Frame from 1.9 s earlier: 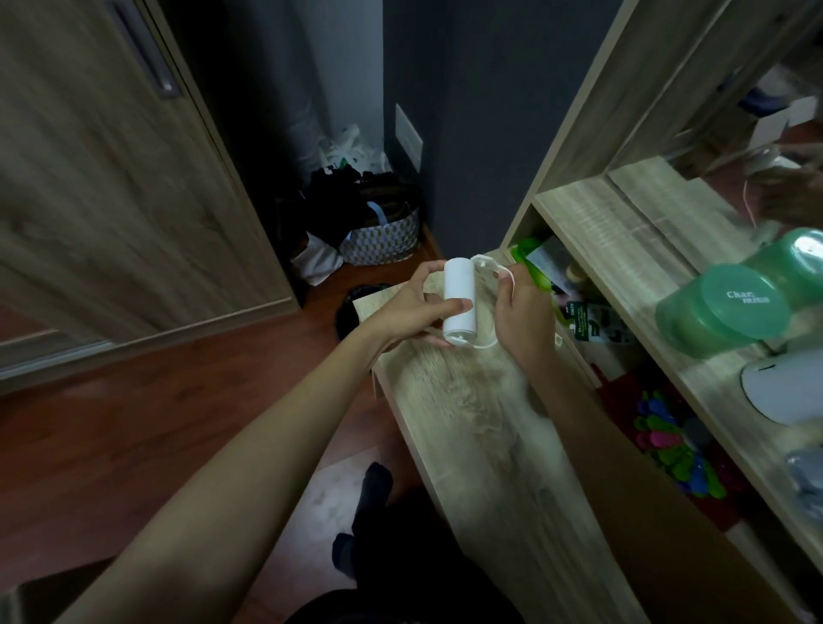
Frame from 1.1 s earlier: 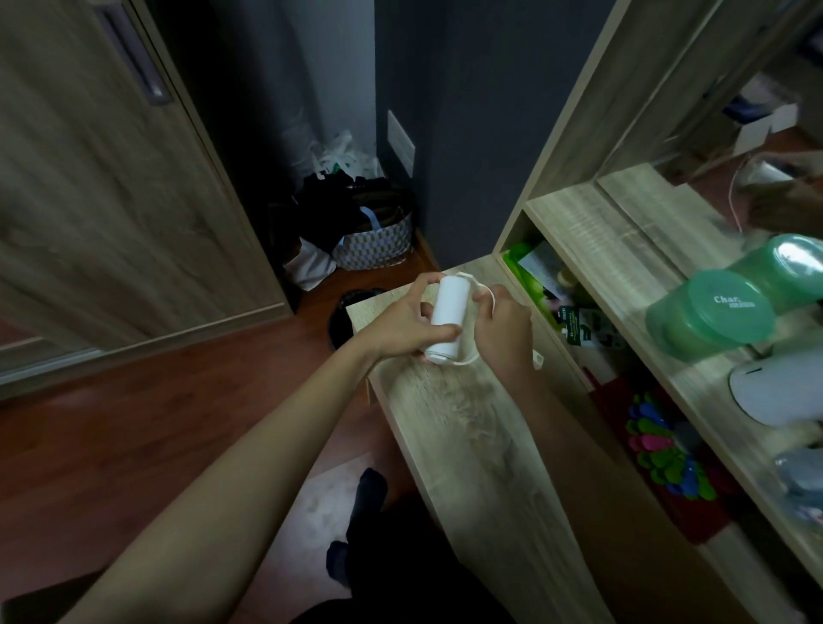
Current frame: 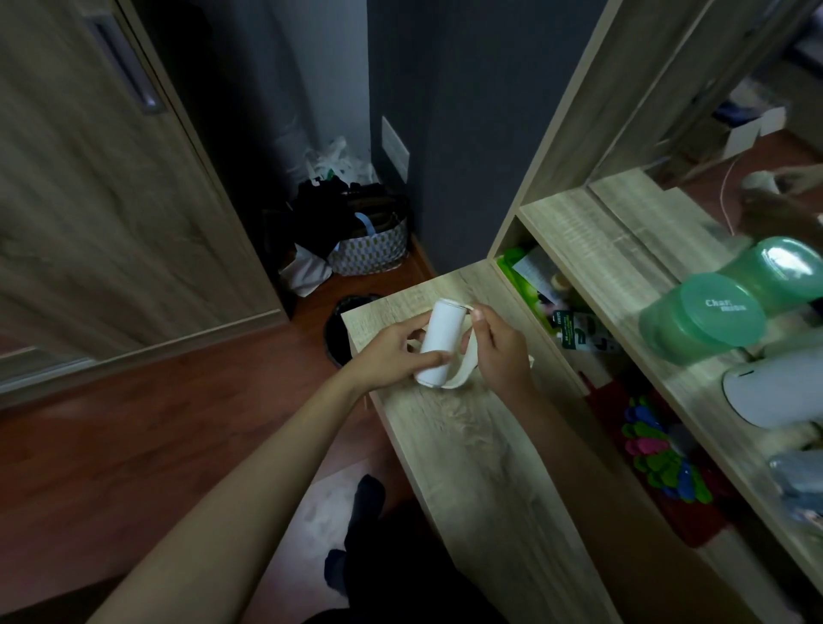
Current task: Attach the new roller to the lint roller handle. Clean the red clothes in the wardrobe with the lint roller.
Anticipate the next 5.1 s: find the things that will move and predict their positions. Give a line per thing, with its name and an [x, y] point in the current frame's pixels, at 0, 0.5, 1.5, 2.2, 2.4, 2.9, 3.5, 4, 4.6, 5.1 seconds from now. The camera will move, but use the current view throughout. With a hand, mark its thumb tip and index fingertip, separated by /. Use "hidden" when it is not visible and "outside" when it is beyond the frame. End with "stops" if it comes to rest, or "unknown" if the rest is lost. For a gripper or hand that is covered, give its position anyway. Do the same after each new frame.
white lint roller roll: [441, 341] [435, 304] [419, 285] [286, 138] [230, 111] [183, 73] [176, 47] [114, 44] outside outside
white lint roller handle: [475, 351] [468, 323] [449, 309] [317, 163] [259, 138] [202, 101] [199, 72] [144, 67] [35, 62] outside
wooden sliding wardrobe door: [100, 193] [100, 193] [100, 193] [100, 193] [100, 193] outside outside outside outside outside
left hand: [448, 354]/[448, 309] [425, 304]/[433, 295] [377, 276]/[392, 277] [185, 151]/[176, 130] [141, 119]/[130, 98] [109, 111]/[122, 70] [82, 96]/[106, 69] [7, 127]/[19, 77] outside outside
right hand: [477, 317]/[468, 314] [462, 331]/[467, 348] [442, 314]/[447, 324] [313, 170]/[321, 193] [254, 147]/[260, 168] [196, 106]/[197, 125] [193, 81]/[196, 98] [139, 79]/[148, 100] [35, 74]/[41, 88] outside

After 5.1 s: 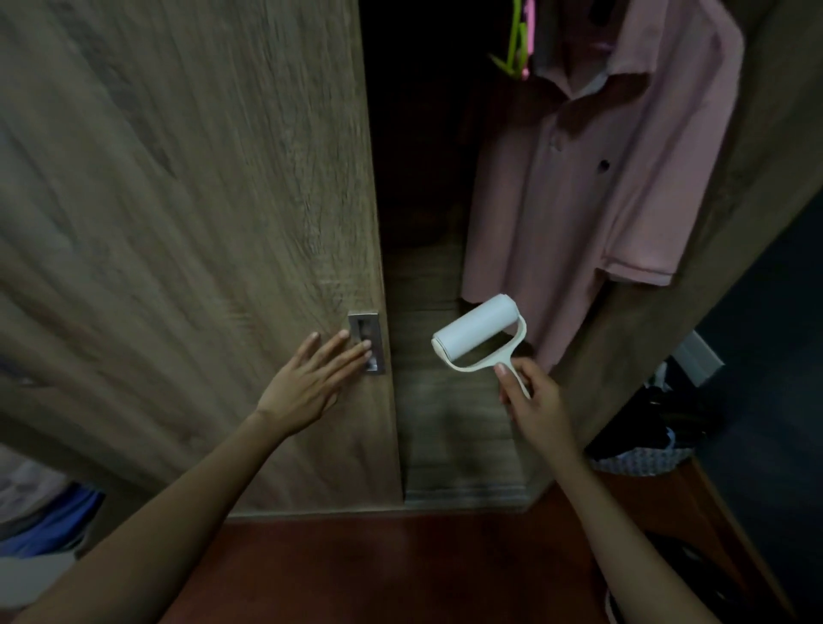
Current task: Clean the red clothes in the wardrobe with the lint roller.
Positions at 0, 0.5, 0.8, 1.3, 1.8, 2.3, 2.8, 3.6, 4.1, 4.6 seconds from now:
white lint roller roll: [476, 325] [415, 317] [400, 322] [387, 317] [411, 310] [436, 303] [440, 263] [320, 127] [221, 72] [198, 104]
white lint roller handle: [503, 356] [443, 345] [427, 349] [414, 342] [436, 337] [461, 332] [452, 301] [345, 172] [261, 134] [245, 168]
wooden sliding wardrobe door: [212, 244] [94, 254] [50, 265] [13, 264] outside stops
red polo shirt: hidden [267, 200] [267, 200] [267, 200] [267, 200] [267, 200] [292, 191] [292, 203] [244, 196] [220, 191]
left hand: [334, 387]/[363, 348] [272, 389]/[300, 348] [246, 399]/[266, 350] [238, 401]/[252, 350] [303, 302]/[287, 255] [310, 283]/[310, 211] [266, 279]/[235, 214] [38, 200]/outside outside outside
right hand: [498, 368]/[496, 383] [438, 357]/[437, 371] [424, 361]/[426, 380] [410, 355]/[411, 370] [433, 350]/[429, 361] [457, 345]/[449, 351] [445, 332]/[444, 312] [358, 171]/[337, 202] [250, 159]/[273, 205] [238, 175]/[262, 241]

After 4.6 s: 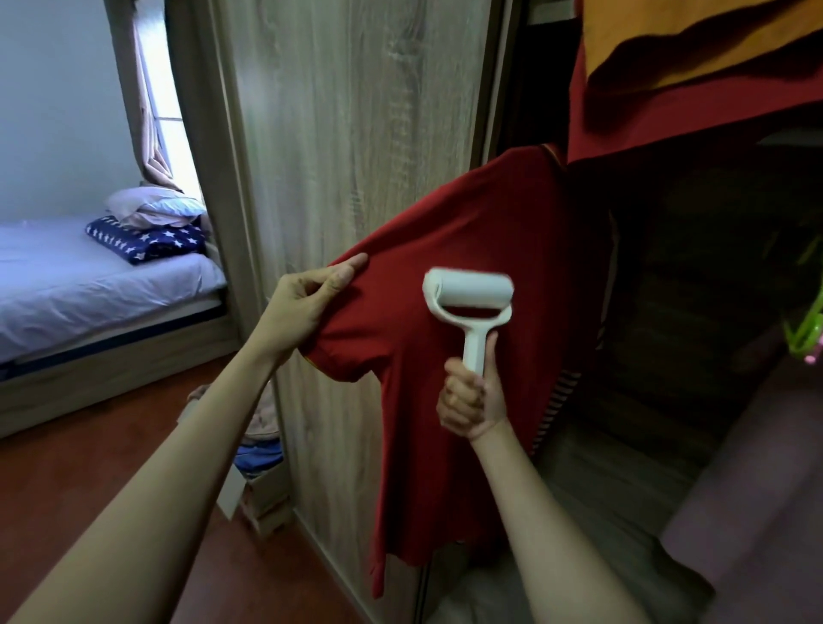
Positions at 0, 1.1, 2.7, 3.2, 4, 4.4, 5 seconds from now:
white lint roller roll: [471, 288] [435, 311] hidden hidden [463, 312] [454, 349] [451, 361]
white lint roller handle: [476, 332] [437, 355] hidden hidden [467, 355] [456, 389] [452, 402]
red polo shirt: [450, 341] [464, 335] [444, 331] [449, 333] [457, 335] [457, 321] [466, 323]
left hand: [351, 272]/[363, 263] [350, 296]/[357, 258] [345, 285]/[353, 246] unknown
right hand: [469, 334]/[458, 381] [432, 358]/[426, 405] unknown

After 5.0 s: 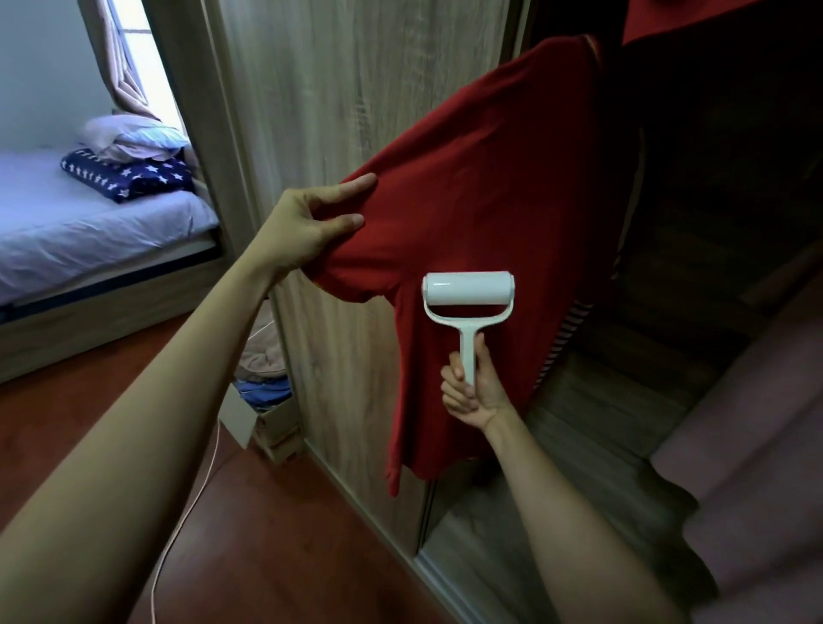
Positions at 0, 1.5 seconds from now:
white lint roller roll: [468, 288] [466, 317]
white lint roller handle: [468, 331] [465, 358]
right hand: [466, 337]/[454, 378] [459, 358]/[446, 395]

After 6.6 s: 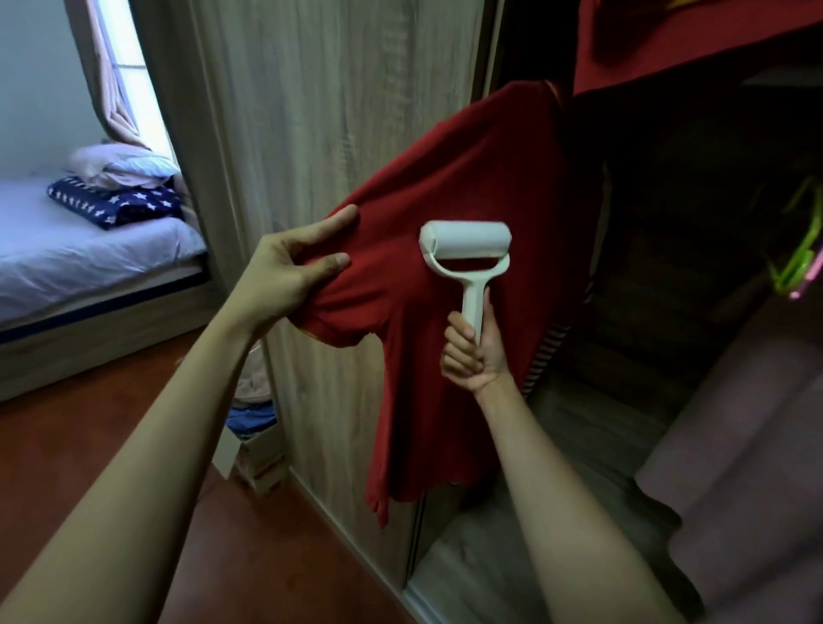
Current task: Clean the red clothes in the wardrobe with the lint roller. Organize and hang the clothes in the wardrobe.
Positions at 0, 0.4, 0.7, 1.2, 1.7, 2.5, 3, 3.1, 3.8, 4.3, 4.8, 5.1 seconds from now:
white lint roller roll: hidden [470, 183] [519, 265] [657, 385] hidden hidden hidden hidden hidden hidden hidden hidden
white lint roller handle: hidden [478, 233] [520, 311] [647, 432] hidden hidden hidden hidden hidden hidden hidden hidden
red polo shirt: [457, 289] [449, 288] [469, 299] [523, 302] [562, 247] stops
left hand: [350, 261]/[352, 211] [353, 268]/[357, 219] [386, 303]/[390, 260] [470, 407]/[484, 381] outside unknown

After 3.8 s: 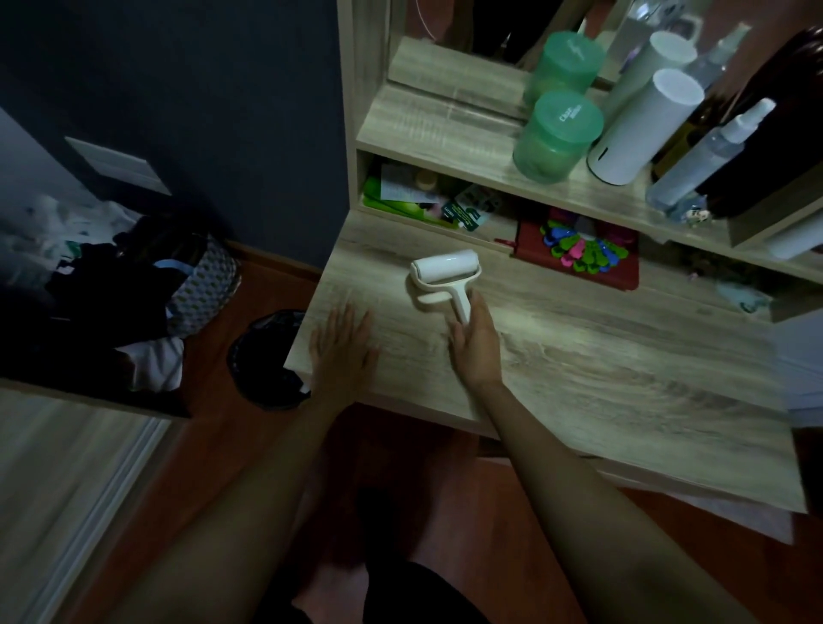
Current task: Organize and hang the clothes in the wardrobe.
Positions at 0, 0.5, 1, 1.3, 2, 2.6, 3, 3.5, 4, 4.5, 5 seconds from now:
white lint roller roll: [446, 266] [429, 274] hidden hidden hidden hidden hidden hidden hidden hidden hidden
white lint roller handle: [458, 291] [443, 301] hidden hidden hidden hidden hidden hidden hidden hidden hidden
left hand: [377, 345]/[366, 314] [201, 326]/[213, 302] unknown
right hand: [451, 315]/[470, 291] [320, 275]/[319, 246] unknown

